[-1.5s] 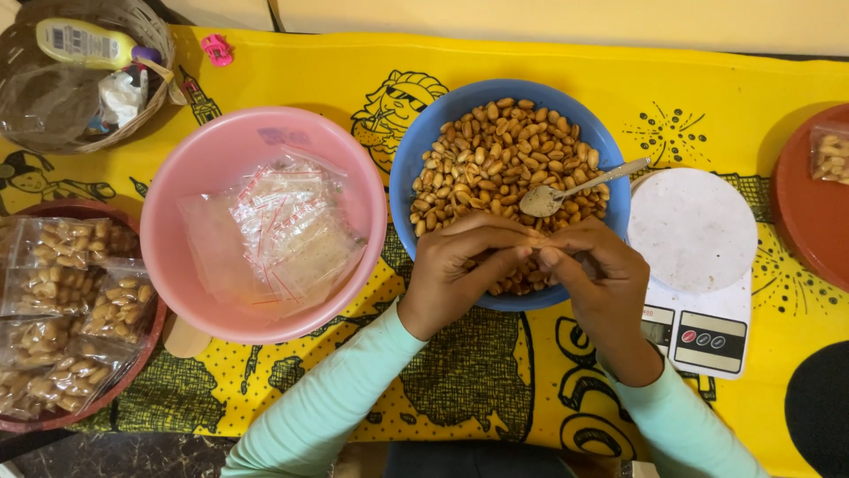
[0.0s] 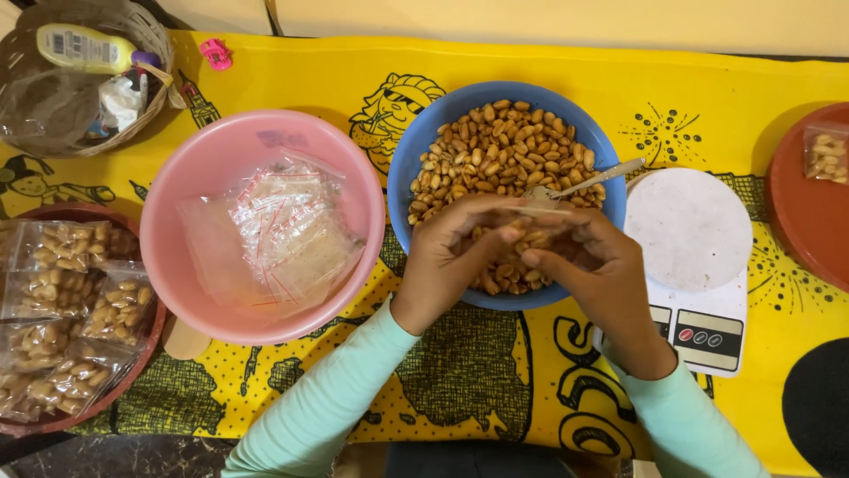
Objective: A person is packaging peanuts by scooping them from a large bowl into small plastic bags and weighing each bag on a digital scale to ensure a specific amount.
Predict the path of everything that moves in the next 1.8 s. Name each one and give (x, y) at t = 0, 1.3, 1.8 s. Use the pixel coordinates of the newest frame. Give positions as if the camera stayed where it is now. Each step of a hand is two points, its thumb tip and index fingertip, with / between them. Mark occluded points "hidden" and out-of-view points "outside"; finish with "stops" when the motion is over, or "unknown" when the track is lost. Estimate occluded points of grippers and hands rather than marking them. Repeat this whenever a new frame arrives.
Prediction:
left hand: (514, 233)/(520, 196) (527, 253)/(523, 233) (516, 246)/(521, 224)
right hand: (520, 258)/(535, 219) (539, 248)/(537, 244) (535, 249)/(531, 235)

